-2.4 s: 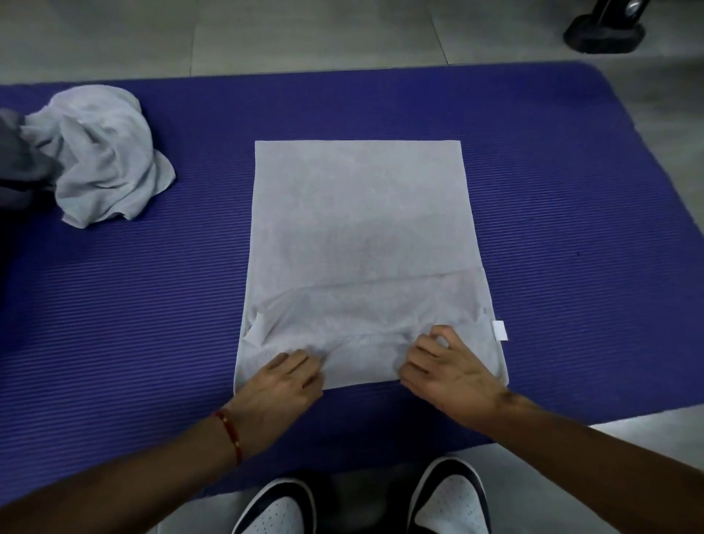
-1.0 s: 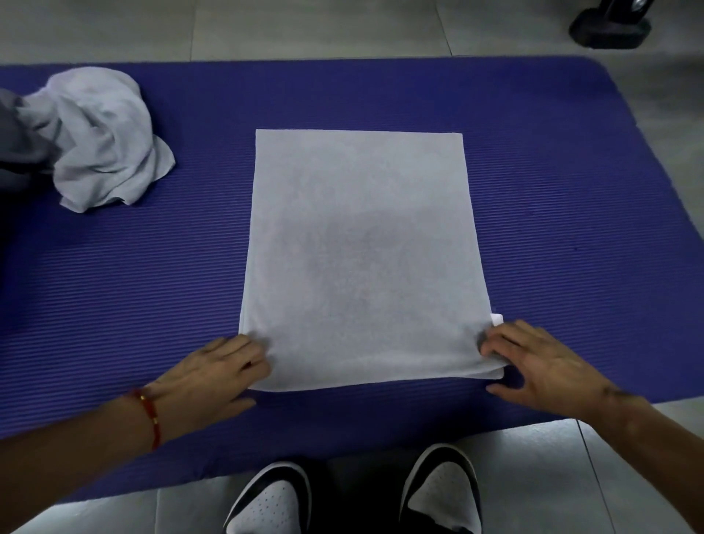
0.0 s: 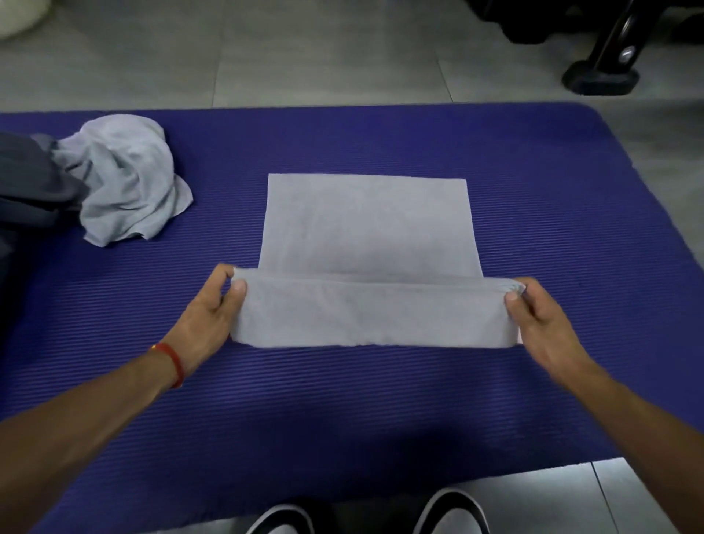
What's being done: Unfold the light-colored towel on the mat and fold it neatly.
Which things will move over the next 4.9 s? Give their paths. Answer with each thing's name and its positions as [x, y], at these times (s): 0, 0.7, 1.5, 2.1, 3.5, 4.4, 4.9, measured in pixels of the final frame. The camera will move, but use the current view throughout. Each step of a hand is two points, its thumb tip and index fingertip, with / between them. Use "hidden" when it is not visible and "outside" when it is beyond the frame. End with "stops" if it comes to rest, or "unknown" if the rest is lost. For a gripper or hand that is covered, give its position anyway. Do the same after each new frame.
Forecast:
light gray towel with logo: [372, 270] [374, 294] [372, 293] [369, 291] [317, 290] [340, 282] [359, 309]
left hand: [247, 279]/[248, 283] [263, 239]/[254, 245] [262, 249]/[251, 239] [360, 327]/[369, 291] [292, 291]/[295, 256] [376, 357]/[358, 310] [333, 393]/[364, 361]
right hand: [508, 291]/[499, 294] [481, 238]/[477, 244] [468, 261]/[488, 265] [465, 265]/[469, 280] [347, 277]/[331, 246] [394, 278]/[399, 283] [436, 369]/[395, 313]

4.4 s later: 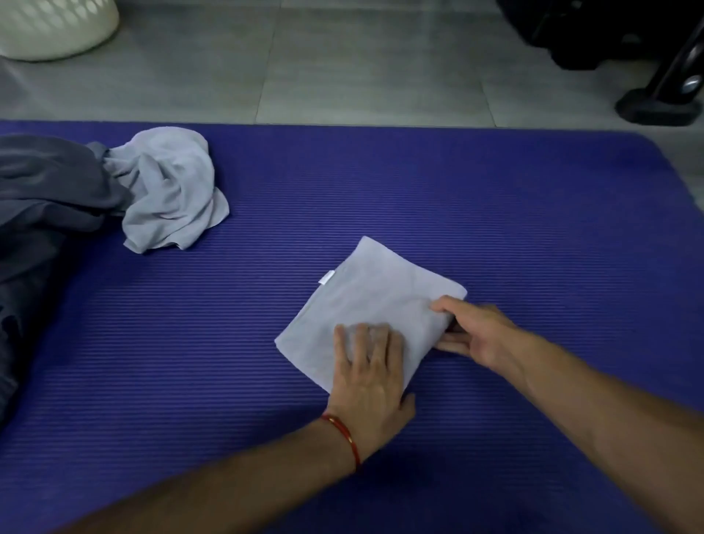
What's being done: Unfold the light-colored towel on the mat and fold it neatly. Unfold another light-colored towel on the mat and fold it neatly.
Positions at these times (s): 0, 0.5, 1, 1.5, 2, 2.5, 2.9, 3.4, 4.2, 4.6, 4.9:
light gray towel with logo: [371, 308] [388, 338] [384, 371] [386, 357] [408, 322] [512, 175] [660, 99] [630, 141] [591, 156] stops
left hand: [405, 394]/[388, 340] [355, 428]/[390, 396] [330, 381]/[318, 377] [333, 330]/[317, 342] [348, 281]/[332, 290] [466, 82]/[455, 120] [607, 31]/[593, 37] [598, 102]/[590, 108] [432, 229]/[434, 178] [418, 230]/[434, 179] [419, 231]/[433, 181]
right hand: [428, 309]/[432, 314] [469, 413]/[428, 349] [449, 398]/[436, 396] [434, 337]/[446, 336] [485, 284]/[475, 285] [605, 113]/[596, 129] outside [692, 113]/[689, 109] [434, 266]/[446, 216] [413, 289]/[430, 227] [417, 291]/[432, 225]

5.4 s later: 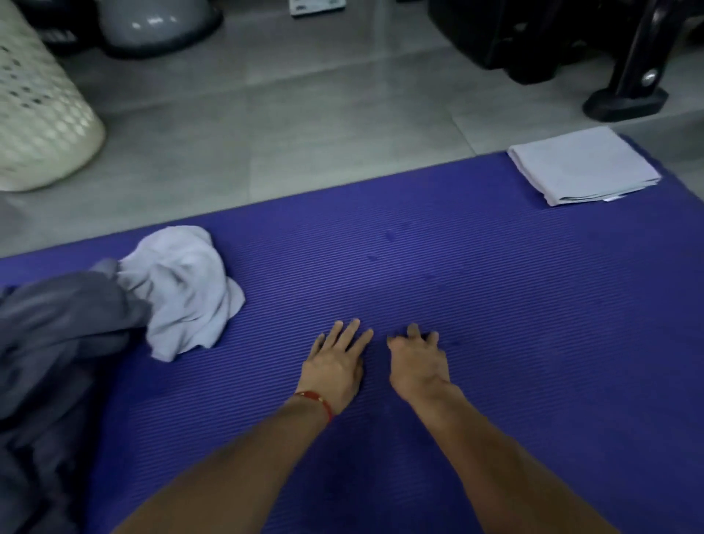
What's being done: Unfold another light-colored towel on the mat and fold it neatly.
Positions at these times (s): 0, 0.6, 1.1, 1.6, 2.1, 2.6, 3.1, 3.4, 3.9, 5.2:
light gray towel with logo: [184, 288] [187, 288] [229, 313] [401, 350] [401, 384] [398, 392] [426, 367] [458, 348] [484, 302] [646, 332]
left hand: [361, 359]/[370, 326] [206, 336]/[217, 315] [321, 311]/[331, 289] [335, 386]/[327, 343] [364, 485]/[364, 444] [277, 450]/[273, 430] [406, 336]/[379, 314] [401, 369]/[393, 370] [313, 307]/[311, 294] [666, 157]/[666, 152]
right hand: [397, 367]/[392, 337] [333, 367]/[320, 362] [352, 346]/[315, 276] [553, 381]/[517, 358] [334, 365]/[311, 348] [327, 377]/[321, 367] [459, 219]/[457, 225] [601, 127]/[590, 148] [667, 41]/[660, 78] outside

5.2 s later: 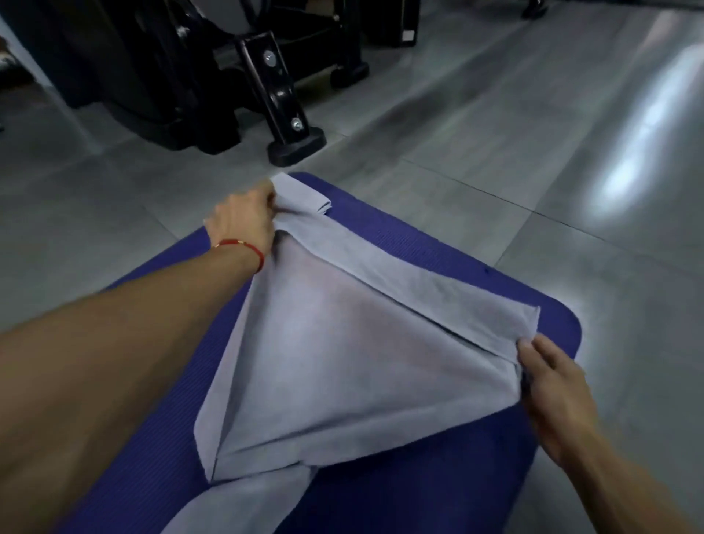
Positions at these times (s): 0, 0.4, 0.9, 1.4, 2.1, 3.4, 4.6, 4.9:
light gray towel with logo: [347, 358] [371, 367] [332, 409] [262, 498] outside outside outside outside
left hand: [265, 206]/[269, 200] [337, 276]/[340, 241] outside outside outside outside outside outside
right hand: [517, 339]/[499, 339] [502, 363]/[526, 327] outside outside outside outside outside outside

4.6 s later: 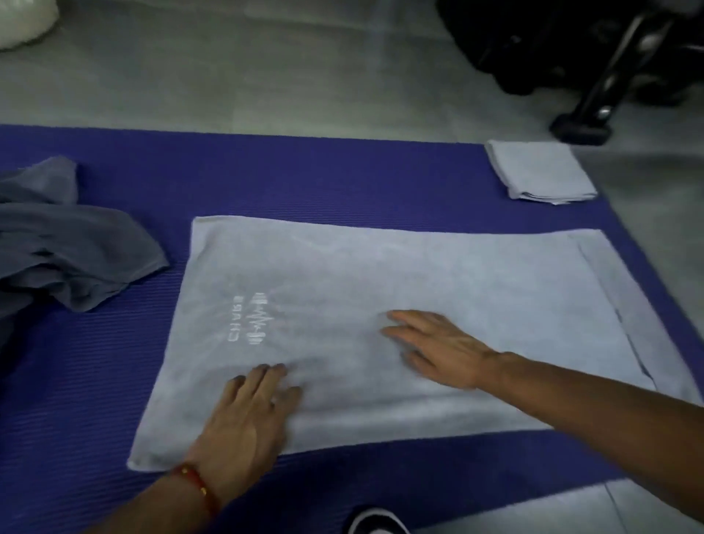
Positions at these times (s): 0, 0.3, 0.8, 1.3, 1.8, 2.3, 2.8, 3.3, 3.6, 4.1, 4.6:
light gray towel with logo: [412, 325] [409, 327] [414, 327] [421, 328] [420, 331] [429, 331] [423, 325] [458, 339] [467, 325] [457, 318] [456, 314]
left hand: [269, 426]/[291, 395] [408, 454]/[406, 457] [373, 448]/[400, 448] [360, 458]/[393, 450] [396, 463]/[398, 450] [382, 447]/[402, 446] [444, 410]/[449, 389] [493, 326]/[506, 300] [467, 272]/[468, 246] [461, 270]/[463, 241] [462, 269]/[461, 241]
right hand: [410, 352]/[391, 329] [550, 440]/[540, 423] [526, 437]/[516, 414] [529, 447]/[533, 430] [536, 446]/[525, 425] [548, 442]/[534, 428] [657, 432]/[659, 449] [696, 428]/[685, 441] [644, 336]/[654, 328] [547, 241]/[545, 236] [571, 243]/[593, 237]

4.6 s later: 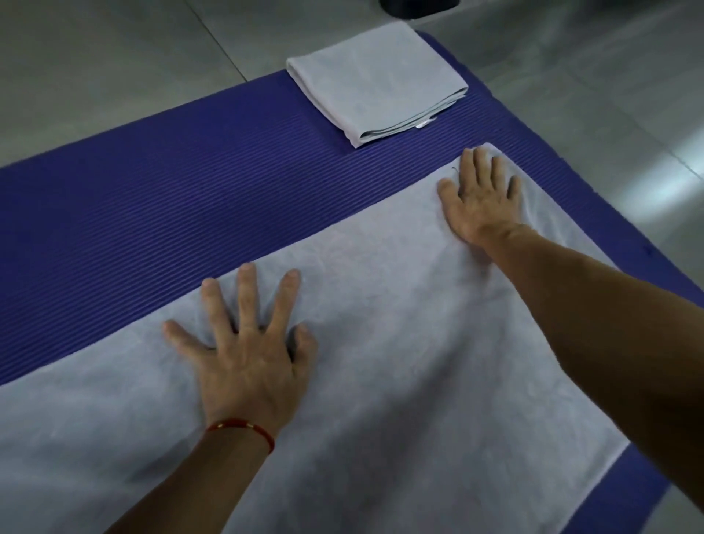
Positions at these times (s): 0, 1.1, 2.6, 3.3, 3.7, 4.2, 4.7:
light gray towel with logo: [330, 380] outside outside [455, 467] [475, 377] [503, 325] [484, 326]
left hand: [299, 324]/[282, 274] outside outside [194, 229]/[195, 230] [475, 125]/[484, 133] [500, 152]/[499, 156] [518, 125]/[515, 121]
right hand: [449, 183]/[474, 157] outside outside [684, 418]/[654, 442] outside/[700, 365] [693, 368]/[692, 363] [701, 365]/[686, 365]

